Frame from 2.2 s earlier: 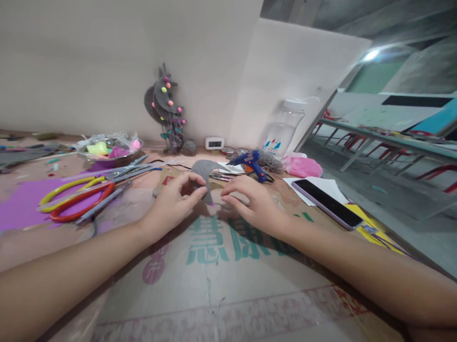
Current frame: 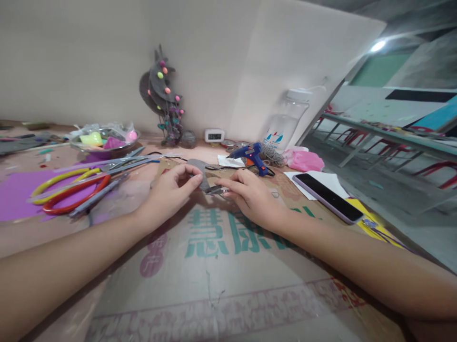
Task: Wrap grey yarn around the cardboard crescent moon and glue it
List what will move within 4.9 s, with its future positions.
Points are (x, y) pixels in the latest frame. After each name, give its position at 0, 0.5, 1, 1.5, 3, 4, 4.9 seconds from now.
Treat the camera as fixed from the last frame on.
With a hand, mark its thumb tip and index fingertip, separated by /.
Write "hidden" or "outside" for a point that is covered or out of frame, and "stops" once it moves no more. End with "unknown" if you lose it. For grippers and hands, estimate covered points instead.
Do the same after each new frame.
grey yarn-wrapped crescent moon: (198, 169) (199, 169) (199, 170) (185, 156) (220, 170) (181, 157) (176, 155)
pink thread snips: (218, 190) (218, 190) (220, 189) (233, 170) hidden (229, 179) (229, 179)
left hand: (201, 176)/(202, 179) (203, 177)/(202, 180) (204, 177)/(203, 179) (188, 167)/(185, 157) (211, 193)/(213, 162) (197, 166)/(195, 188) (192, 165)/(192, 181)
right hand: (226, 190)/(215, 184) (225, 190)/(215, 184) (227, 189)/(216, 180) (238, 175)/(232, 165) (220, 190)/(223, 203) (228, 210)/(222, 197) (263, 165)/(267, 169)

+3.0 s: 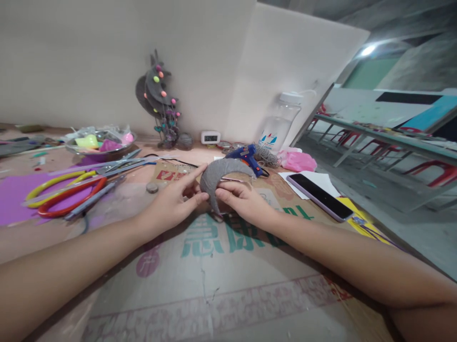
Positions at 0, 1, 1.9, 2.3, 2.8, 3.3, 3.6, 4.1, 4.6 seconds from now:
grey yarn-wrapped crescent moon: (215, 171) (177, 159) (172, 157) (175, 159) (175, 159) (171, 159) stops
blue hot glue gun: (247, 156) (247, 156) (247, 156) (246, 156) (265, 143) (235, 189) (235, 192) (232, 194) (232, 196)
left hand: (207, 194)/(208, 164) (193, 168)/(191, 189) (188, 166)/(188, 182) (190, 168)/(189, 185) (194, 172)/(191, 185) (187, 170)/(190, 190) stops
right hand: (215, 191)/(218, 203) (223, 210)/(217, 197) (257, 166)/(262, 170) (248, 167)/(249, 157) (253, 151)/(256, 161) (228, 201)/(229, 199) (228, 203)/(229, 196) (225, 206)/(232, 201) (224, 206)/(226, 198)

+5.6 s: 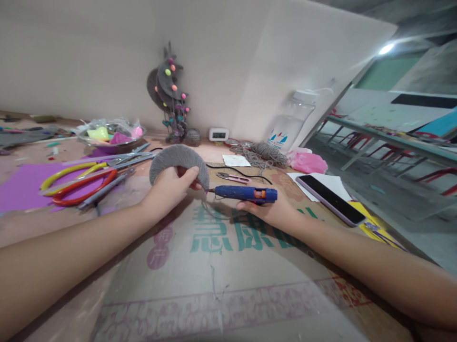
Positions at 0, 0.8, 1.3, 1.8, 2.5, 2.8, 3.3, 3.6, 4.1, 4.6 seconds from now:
grey yarn-wrapped crescent moon: (181, 155) (180, 154) (184, 157) (185, 156) (185, 157) (188, 159) (189, 159) (189, 160) (192, 162) (194, 163)
blue hot glue gun: (245, 194) (250, 180) (259, 155) (265, 157) stops
left hand: (197, 169)/(199, 188) (197, 167)/(199, 184) (202, 168)/(202, 185) (202, 169)/(202, 186) (203, 170)/(203, 186) (205, 173)/(204, 187) (208, 175)/(208, 187) (208, 175)/(208, 189) (210, 177)/(209, 186) (212, 181)/(210, 192)
right hand: (235, 205)/(241, 202) (241, 189)/(244, 194) (256, 160)/(259, 158) (250, 169)/(250, 147) (227, 210)/(221, 213) (234, 189)/(229, 196) (234, 183)/(228, 183) (231, 195)/(230, 185) (222, 200)/(221, 204) (223, 199)/(217, 203)

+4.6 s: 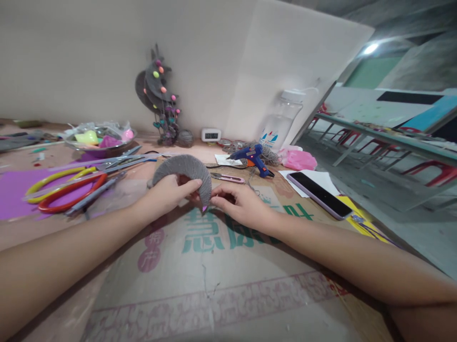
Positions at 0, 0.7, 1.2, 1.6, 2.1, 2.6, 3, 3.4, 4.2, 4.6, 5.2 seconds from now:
grey yarn-wrapped crescent moon: (184, 164) (186, 161) (188, 163) (187, 163) (188, 162) (200, 161) (191, 157) stops
left hand: (203, 181)/(201, 192) (204, 178)/(200, 192) (205, 181)/(198, 197) (205, 179)/(197, 195) (207, 180)/(200, 196) (208, 193)/(209, 180) (207, 199)/(219, 175) (205, 196)/(217, 173) (205, 196)/(214, 175) (208, 197)/(213, 176) (205, 186)/(213, 181)
right hand: (214, 198)/(209, 202) (219, 178)/(211, 171) unknown

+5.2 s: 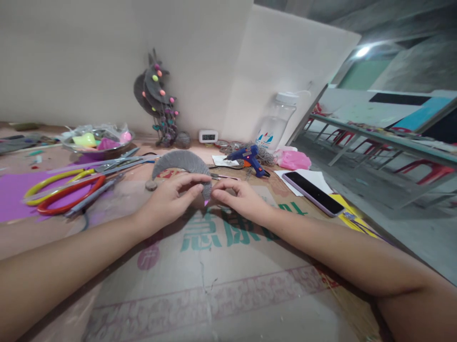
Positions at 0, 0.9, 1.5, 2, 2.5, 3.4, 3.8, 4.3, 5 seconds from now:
grey yarn-wrapped crescent moon: (186, 160) (186, 160) (192, 164) (199, 168) (209, 164) (185, 150) (187, 152) (183, 153) (179, 156)
blue hot glue gun: (249, 156) (249, 156) (249, 156) (249, 156) (249, 156) (249, 156) (249, 155) (266, 144) (238, 185)
left hand: (202, 186)/(210, 181) (203, 188)/(207, 182) (202, 194)/(204, 194) (209, 193)/(205, 195) (207, 193)/(205, 193) (194, 169)/(192, 177) (196, 171)/(193, 181) (190, 169)/(191, 177) (194, 170)/(193, 173)
right hand: (212, 192)/(213, 198) (212, 194)/(213, 200) (214, 191)/(216, 197) (214, 191)/(217, 196) (215, 195)/(208, 197) (252, 158)/(264, 170) (246, 166)/(248, 162) (255, 152)/(258, 158) (232, 195)/(234, 190)

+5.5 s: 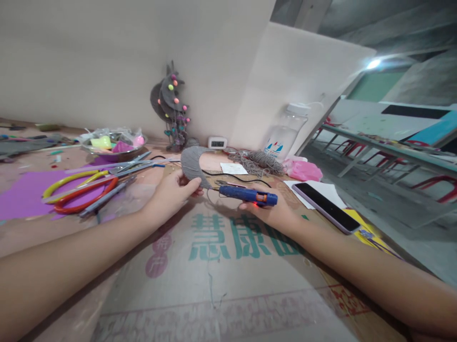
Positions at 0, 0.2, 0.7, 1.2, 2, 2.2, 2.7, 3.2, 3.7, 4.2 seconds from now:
grey yarn-wrapped crescent moon: (191, 161) (190, 162) (190, 162) (190, 163) (191, 164) (191, 163) (190, 163) (191, 163) (195, 167) (200, 181)
blue hot glue gun: (247, 195) (247, 195) (246, 195) (245, 196) (246, 195) (247, 193) (247, 194) (263, 166) (260, 166) (264, 165)
left hand: (205, 179)/(202, 180) (205, 179)/(202, 181) (204, 178)/(202, 181) (205, 179)/(202, 181) (204, 180)/(202, 182) (204, 180)/(202, 181) (204, 179)/(203, 181) (206, 178)/(203, 182) (207, 182)/(195, 158) (209, 187)/(208, 179)
right hand: (240, 205)/(242, 199) (239, 205)/(242, 200) (239, 206)/(240, 199) (238, 206)/(241, 200) (241, 203)/(242, 197) (241, 201)/(246, 197) (242, 202)/(241, 194) (256, 172)/(255, 172) (269, 158)/(282, 144) (218, 210)/(219, 212)

